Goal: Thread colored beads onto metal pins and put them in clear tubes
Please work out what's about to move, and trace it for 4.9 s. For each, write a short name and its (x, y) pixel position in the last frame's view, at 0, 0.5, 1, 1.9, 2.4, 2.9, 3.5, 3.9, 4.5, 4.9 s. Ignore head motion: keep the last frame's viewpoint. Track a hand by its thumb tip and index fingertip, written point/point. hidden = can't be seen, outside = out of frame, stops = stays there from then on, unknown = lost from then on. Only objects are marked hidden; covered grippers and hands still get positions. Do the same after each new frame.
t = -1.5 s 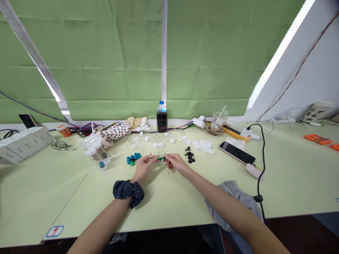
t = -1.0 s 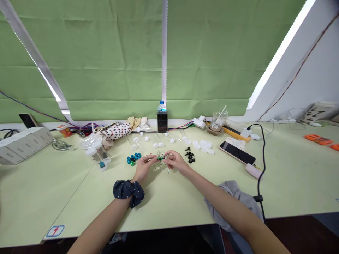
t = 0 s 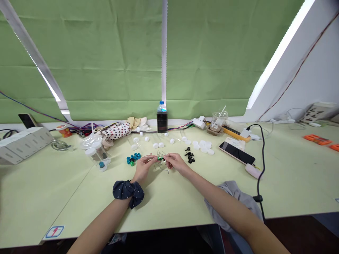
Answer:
right hand: (164, 156)/(165, 161) (165, 155)/(165, 162) (164, 160)/(165, 157) (164, 157)/(165, 161) (165, 155)/(165, 163) (163, 160)/(164, 157) (164, 157)/(164, 160) (164, 156)/(165, 163) (164, 155)/(164, 164) (164, 153)/(164, 155)

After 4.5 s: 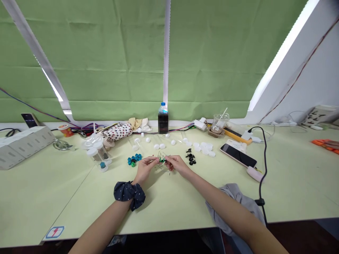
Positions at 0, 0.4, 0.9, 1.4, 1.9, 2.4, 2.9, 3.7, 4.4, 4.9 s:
metal pin with green and black beads: (162, 161) (163, 159) (161, 160) (162, 178) (164, 183) (165, 188) stops
left hand: (159, 160)/(159, 160) (159, 158)/(160, 158) (159, 160)/(159, 159) (160, 178)/(160, 177) (160, 183)/(160, 182) (161, 188)/(161, 188) stops
right hand: (166, 156)/(166, 165) (165, 155)/(165, 156) (163, 160)/(164, 160) (164, 177)/(165, 177) (169, 182)/(168, 180) (170, 186)/(169, 186) (170, 184)/(170, 190) (171, 186)/(169, 185) (170, 184)/(169, 189) (170, 183)/(170, 191)

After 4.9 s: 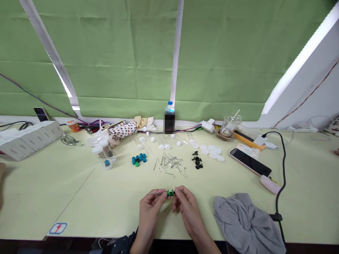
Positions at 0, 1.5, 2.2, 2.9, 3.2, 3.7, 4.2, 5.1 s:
right hand: (176, 188)/(176, 197) (176, 191)/(176, 192) (177, 188)/(178, 198) (177, 195)/(175, 190) (177, 194)/(175, 191) (176, 190)/(174, 197) (175, 187)/(174, 199) (175, 194)/(175, 188)

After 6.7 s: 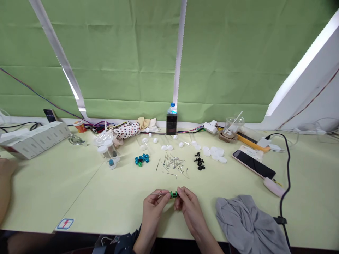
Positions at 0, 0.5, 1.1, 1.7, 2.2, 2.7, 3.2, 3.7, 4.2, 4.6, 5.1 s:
right hand: (179, 188)/(179, 199) (179, 188)/(178, 199) (177, 194)/(176, 188) (177, 191)/(177, 195) (178, 188)/(179, 198) (178, 187)/(179, 199) (182, 187)/(176, 191) (177, 192)/(176, 189) (178, 188)/(178, 195) (177, 186)/(179, 198) (179, 185)/(177, 195)

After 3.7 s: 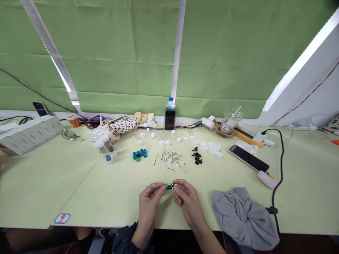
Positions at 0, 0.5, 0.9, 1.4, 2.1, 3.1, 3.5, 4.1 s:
right hand: (175, 186)/(174, 183) (176, 182)/(176, 189) (175, 181)/(177, 192) (177, 179)/(175, 189) (175, 186)/(173, 184) (176, 181)/(178, 192) (176, 186)/(173, 182) (175, 183)/(176, 191)

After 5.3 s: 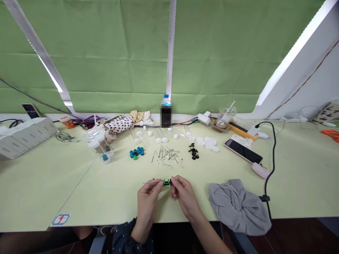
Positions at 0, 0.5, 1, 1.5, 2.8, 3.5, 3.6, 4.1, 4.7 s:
metal pin with green and black beads: (166, 182) (166, 181) (165, 182) (164, 182) (163, 155) (172, 154) (172, 153) (172, 155) (171, 156)
left hand: (162, 183)/(161, 181) (161, 183)/(160, 181) (161, 183)/(160, 181) (161, 182)/(160, 181) (160, 153)/(160, 153) (170, 152)/(170, 150) (166, 150)/(167, 148) unknown
right hand: (173, 178)/(173, 187) (171, 183)/(169, 178) (170, 182)/(169, 180) (169, 181)/(167, 178) (164, 159)/(164, 155) (170, 154)/(169, 154) (170, 153)/(170, 153) (169, 155)/(170, 155) (168, 156)/(169, 156)

